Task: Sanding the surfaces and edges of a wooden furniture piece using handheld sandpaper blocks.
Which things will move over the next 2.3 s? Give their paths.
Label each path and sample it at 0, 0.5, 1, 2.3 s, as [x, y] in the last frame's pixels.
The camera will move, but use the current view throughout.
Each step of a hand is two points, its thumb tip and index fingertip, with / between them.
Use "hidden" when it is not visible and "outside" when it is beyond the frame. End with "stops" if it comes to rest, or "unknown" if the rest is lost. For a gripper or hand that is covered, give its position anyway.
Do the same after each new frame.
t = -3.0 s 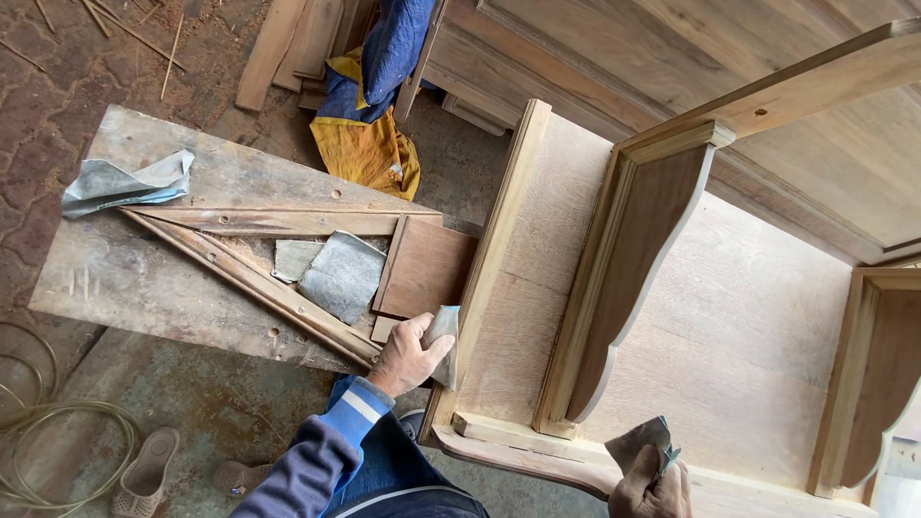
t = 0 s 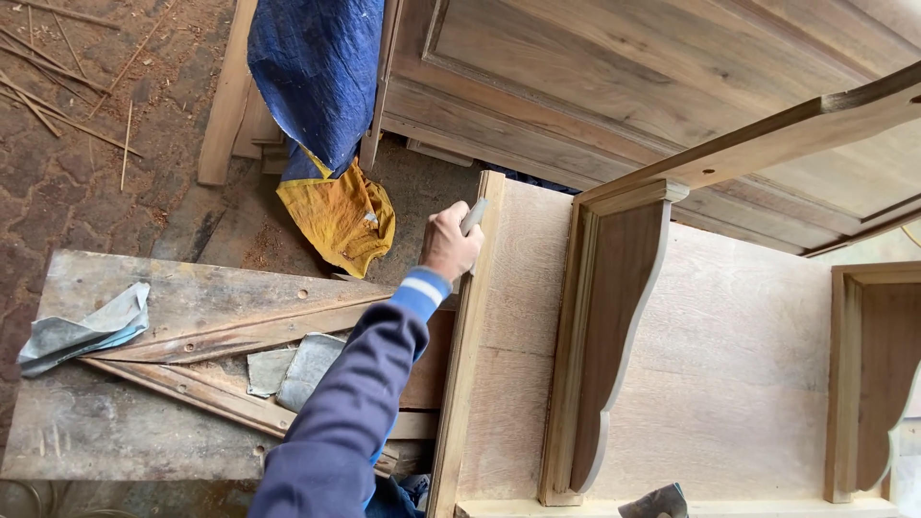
folded grey sandpaper: [472, 217] [455, 316] [431, 448] [427, 449]
left hand: [470, 230]/[468, 240] [455, 320]/[447, 334] [435, 437]/[421, 454] [435, 446]/[424, 461]

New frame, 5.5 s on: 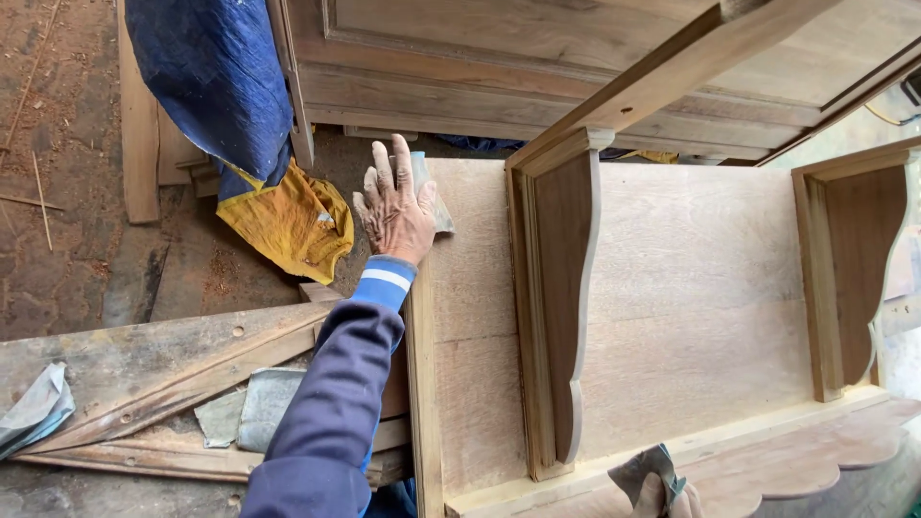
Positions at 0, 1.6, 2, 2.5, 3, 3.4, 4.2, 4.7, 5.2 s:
folded grey sandpaper: [429, 194] [423, 485] [556, 482] [559, 461] [557, 436] [556, 503] [483, 234] [498, 242] [513, 402]
folded blue-green backed sandpaper: [646, 473] outside [609, 481] [598, 453] [595, 429] [604, 484] [621, 437] [617, 431] [638, 434]
left hand: [432, 190]/[391, 141] [432, 497]/[397, 437] outside unknown
right hand: [654, 470]/[656, 472] outside/[591, 509] [618, 486]/[605, 474] [606, 463]/[605, 460] [606, 443]/[606, 434] [604, 482]/[594, 475] [629, 438]/[632, 446] [621, 432]/[628, 436] [647, 432]/[648, 437]

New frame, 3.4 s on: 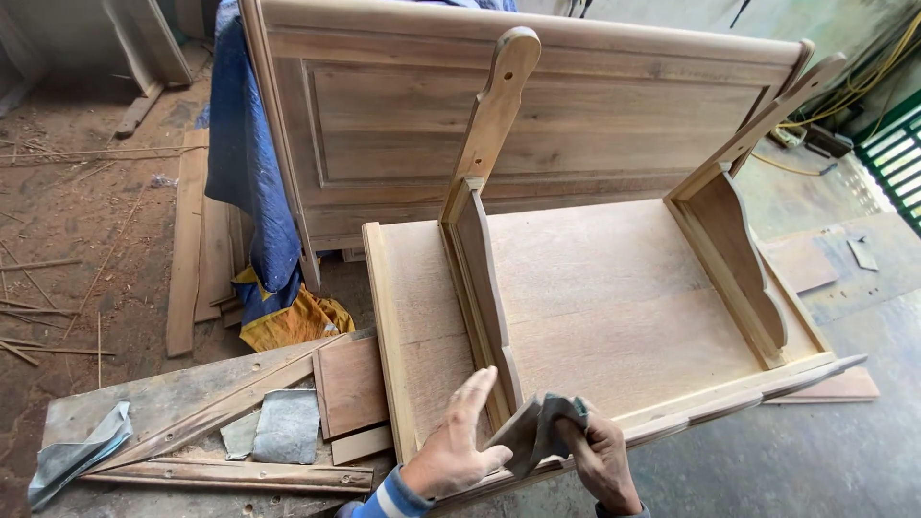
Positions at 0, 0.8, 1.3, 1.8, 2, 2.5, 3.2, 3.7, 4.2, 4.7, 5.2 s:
folded grey sandpaper: [517, 436] [453, 269] [465, 272] [494, 391] [472, 320] [481, 391] [465, 309] [453, 316] [466, 344] [481, 361] [454, 292]
folded blue-green backed sandpaper: [561, 424] [585, 400] [591, 407] [583, 380] [583, 383] [583, 391] [589, 398] [582, 396] [581, 392] stops
left hand: [504, 444]/[481, 367] [449, 278]/[442, 260] [463, 280]/[461, 267] [482, 377]/[484, 388] [471, 327]/[469, 319] [491, 388]/[480, 386] [470, 313]/[467, 311] [462, 319]/[459, 315] [467, 344]/[463, 334] [482, 368]/[478, 364] [459, 296]/[454, 287]
right hand: [561, 423]/[552, 419] [591, 400]/[595, 406] [595, 407]/[601, 409] [589, 377]/[592, 381] [589, 378]/[593, 383] [589, 389]/[591, 394] [592, 393]/[595, 401] [587, 394]/[591, 397] [586, 391]/[590, 395] [587, 382]/[591, 388] [589, 382]/[592, 389]

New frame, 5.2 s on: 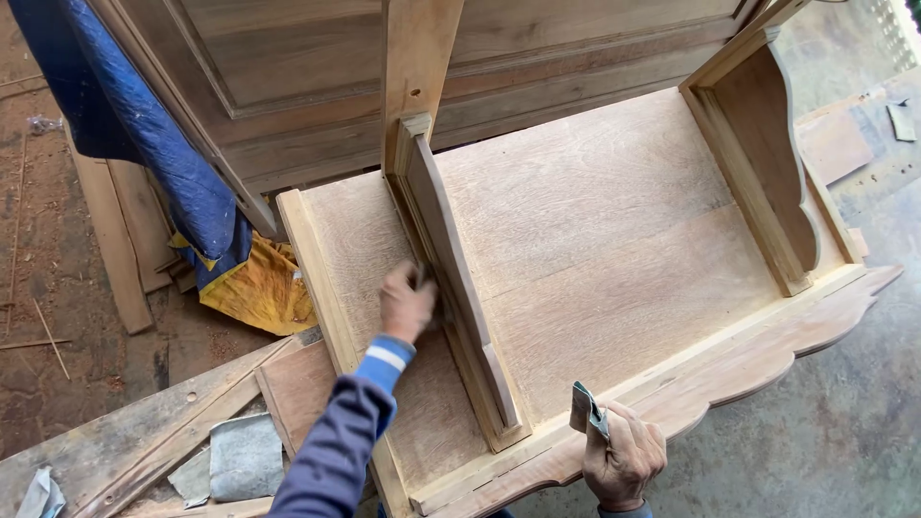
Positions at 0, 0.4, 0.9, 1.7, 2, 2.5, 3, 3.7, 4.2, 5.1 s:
folded grey sandpaper: [422, 276] [419, 240] [441, 357] [459, 365] [458, 355] [463, 369] [427, 296] [401, 206] [418, 254] [428, 309]
folded blue-green backed sandpaper: [587, 411] [597, 409] [598, 418] [594, 412] [593, 415] [592, 418] [589, 415] [586, 423] [593, 431] [595, 443]
left hand: [428, 282]/[421, 269] [426, 250]/[418, 240] [442, 340]/[430, 344] [468, 378]/[452, 368] [464, 375]/[455, 347] [468, 379]/[462, 370] [440, 314]/[421, 288] [407, 237]/[406, 225] [424, 271]/[420, 255] [435, 327]/[427, 314]
right hand: [591, 408]/[597, 415] [600, 404]/[606, 411] [602, 417]/[608, 426] [595, 410]/[604, 419] [596, 409]/[603, 418] [595, 409]/[600, 422] [593, 411]/[601, 420] [592, 416]/[597, 426] [597, 427]/[604, 436] [599, 442]/[606, 455]

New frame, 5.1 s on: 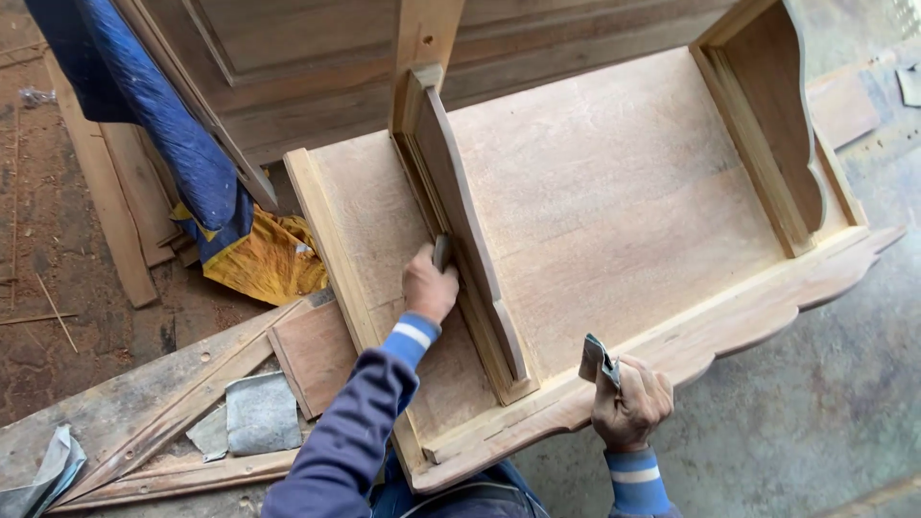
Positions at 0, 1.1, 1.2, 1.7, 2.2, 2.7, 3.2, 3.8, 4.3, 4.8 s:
folded grey sandpaper: [440, 253] [451, 152] [456, 139] [451, 223] [415, 125] [426, 140] [435, 174] [473, 219] [543, 330] [462, 126]
folded blue-green backed sandpaper: [599, 361] [595, 363] [597, 362] [594, 367] [578, 367] [586, 373] [589, 374] [594, 370] [609, 358] [618, 350]
left hand: [448, 269]/[440, 258] [453, 152]/[411, 128] [444, 131]/[401, 111] [446, 212]/[425, 202] [433, 148]/[416, 132] [438, 158]/[425, 147] [454, 186]/[424, 176] [485, 242]/[463, 202] [543, 344]/[540, 309] [485, 186]/[460, 192]
right hand: [602, 359]/[609, 371] [599, 360]/[609, 364] [599, 361]/[610, 365] [595, 358]/[608, 367] [584, 369]/[592, 367] [590, 370]/[597, 375] [592, 371]/[602, 372] [598, 365]/[606, 368] [616, 355]/[621, 348] [624, 350]/[632, 343]

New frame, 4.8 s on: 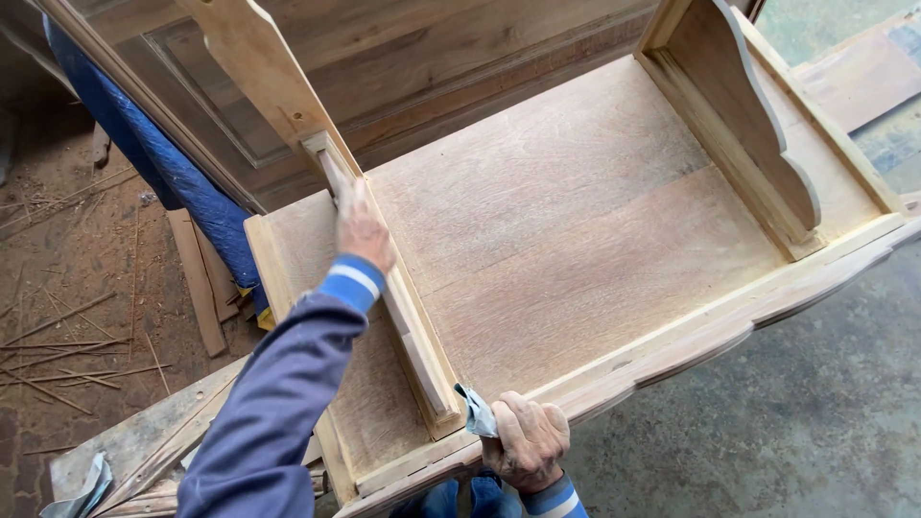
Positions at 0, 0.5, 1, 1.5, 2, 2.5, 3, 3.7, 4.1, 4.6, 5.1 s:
folded grey sandpaper: [343, 187] [336, 174] [351, 225] [372, 262] [321, 263] [358, 282] [370, 287] [371, 286] [371, 281] [376, 277] [369, 285]
folded blue-green backed sandpaper: [476, 411] [484, 412] [477, 416] [469, 421] [437, 331] [403, 267] [373, 215] [398, 302] [384, 236] [396, 241] [395, 293]
left hand: [377, 240]/[354, 247] [371, 202]/[354, 167] [379, 256]/[363, 280] [393, 298]/[383, 284] [352, 289]/[307, 259] [377, 298]/[337, 278] [383, 301]/[348, 281] [385, 305]/[351, 279] [384, 305]/[352, 276] [389, 297]/[355, 269] [382, 303]/[347, 279]
right hand: [484, 412]/[496, 404] [492, 414]/[507, 395] [486, 411]/[498, 398] [476, 416]/[488, 409] [443, 325]/[444, 334] [401, 262]/[407, 264] [377, 226]/[376, 227] [410, 313]/[397, 306] [398, 246]/[396, 242] [405, 256]/[405, 257] [396, 318]/[400, 305]

